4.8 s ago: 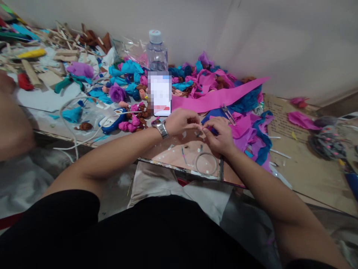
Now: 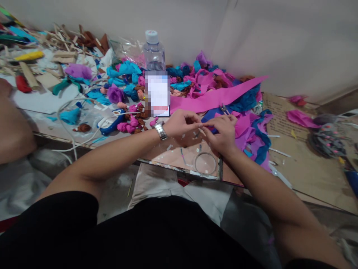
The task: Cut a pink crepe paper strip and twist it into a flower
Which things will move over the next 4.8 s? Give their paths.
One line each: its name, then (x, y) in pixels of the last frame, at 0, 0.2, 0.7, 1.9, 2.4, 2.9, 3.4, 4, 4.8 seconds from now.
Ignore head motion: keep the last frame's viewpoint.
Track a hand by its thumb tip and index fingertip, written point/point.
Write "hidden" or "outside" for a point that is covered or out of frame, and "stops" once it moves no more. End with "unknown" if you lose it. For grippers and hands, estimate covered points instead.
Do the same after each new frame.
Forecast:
left hand: (203, 126)/(200, 126) (203, 125)/(200, 126) (203, 124)/(200, 126) (206, 126)/(200, 130) (205, 124)/(200, 128) (205, 126)/(201, 127) (206, 125)/(201, 128) (205, 126)/(200, 128) (206, 128)/(196, 134)

